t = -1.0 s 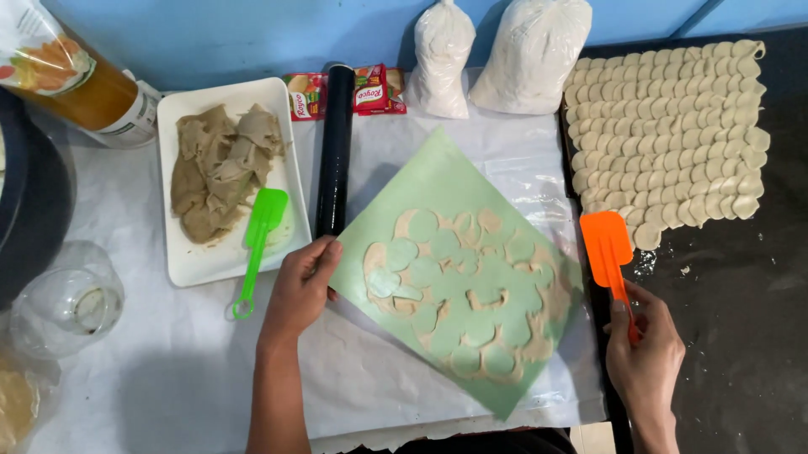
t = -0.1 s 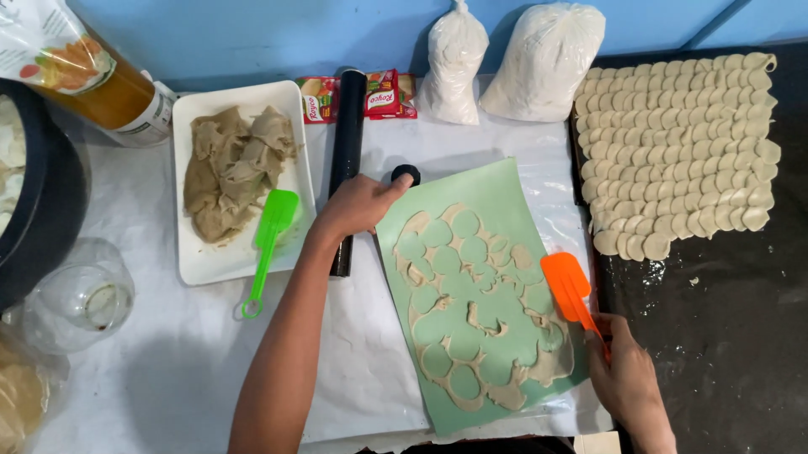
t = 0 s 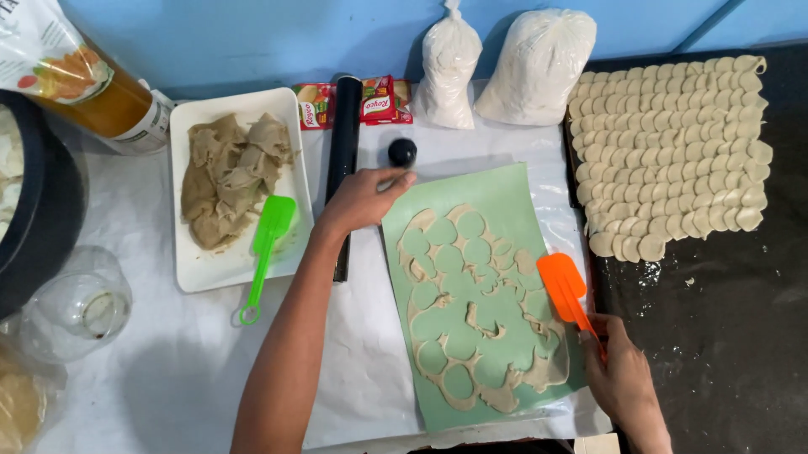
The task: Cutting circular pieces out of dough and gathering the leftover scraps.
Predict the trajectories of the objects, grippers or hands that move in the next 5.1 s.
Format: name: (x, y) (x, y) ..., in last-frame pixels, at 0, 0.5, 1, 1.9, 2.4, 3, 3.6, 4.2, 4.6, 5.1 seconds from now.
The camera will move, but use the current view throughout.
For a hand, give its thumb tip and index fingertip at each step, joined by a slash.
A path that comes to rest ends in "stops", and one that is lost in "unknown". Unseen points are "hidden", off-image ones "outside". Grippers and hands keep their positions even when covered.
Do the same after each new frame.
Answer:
green plastic sheet: (480, 299) (461, 294) (452, 256) (459, 245) (461, 252) (462, 250) (464, 251) (459, 248) (462, 244) (466, 244)
orange spatula: (572, 300) (560, 299) (550, 289) (465, 310) (538, 267) (491, 258) (489, 203) (449, 193) (464, 271) (473, 324)
dough scraps: (477, 310) (463, 309) (446, 275) (439, 261) (443, 262) (434, 260) (430, 256) (420, 263) (429, 300) (426, 301)
left hand: (409, 178)/(389, 187) (410, 401)/(390, 434) (358, 358)/(385, 367) (371, 352)/(396, 355) stops
right hand: (587, 337)/(593, 320) (573, 335)/(580, 322) (571, 321)/(570, 304) (509, 352)/(486, 317) (554, 297)/(555, 282) (514, 287)/(512, 260) (510, 223)/(508, 206) (472, 207)/(466, 192) (519, 283)/(495, 269) (495, 338)/(490, 319)

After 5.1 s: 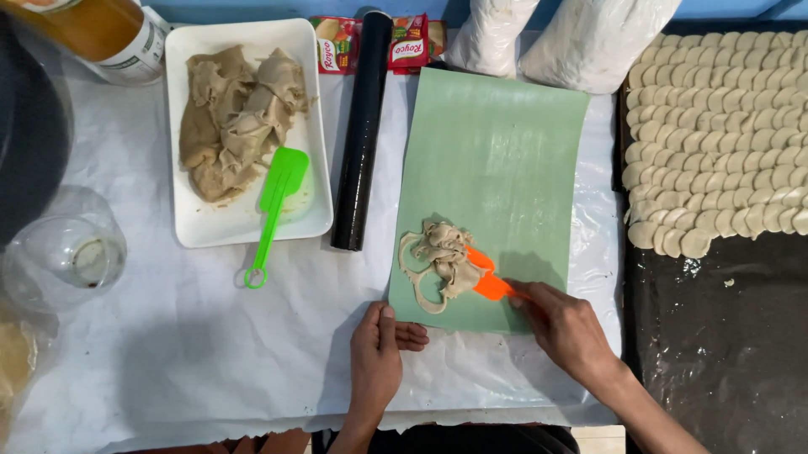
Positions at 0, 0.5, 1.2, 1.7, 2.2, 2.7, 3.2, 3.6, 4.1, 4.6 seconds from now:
green plastic sheet: (490, 202) (490, 199) (489, 196) (491, 200) (488, 197) (488, 200) (487, 205) (490, 217) stops
orange spatula: (495, 286) (534, 256) (505, 288) (482, 265) (501, 313) (554, 254) (518, 260) (548, 247) (539, 295) (659, 193)
dough scraps: (444, 259) (482, 229) (466, 236) (459, 221) (493, 218) (492, 218) (494, 222) (502, 237) stops
black rolling pin: (362, 131) (362, 131) (362, 131) (362, 131) (362, 131) (362, 131) (362, 131) (362, 131) (374, 129) (427, 175)
left hand: (388, 304)/(409, 316) (392, 304)/(413, 320) (393, 303)/(414, 320) (395, 303)/(415, 319) (394, 304)/(412, 321) (392, 302)/(411, 318) (395, 306)/(412, 322) (397, 323)/(391, 345) (393, 191)/(362, 155) (410, 269)/(371, 225)
right hand: (517, 302)/(513, 283) (565, 290)/(562, 264) (531, 300)/(533, 289) (511, 291)/(500, 309) (538, 339)/(529, 368) (569, 291)/(574, 260) (551, 322)/(543, 276) (572, 298)/(570, 258) (556, 345)/(559, 301) (654, 243)/(696, 198)

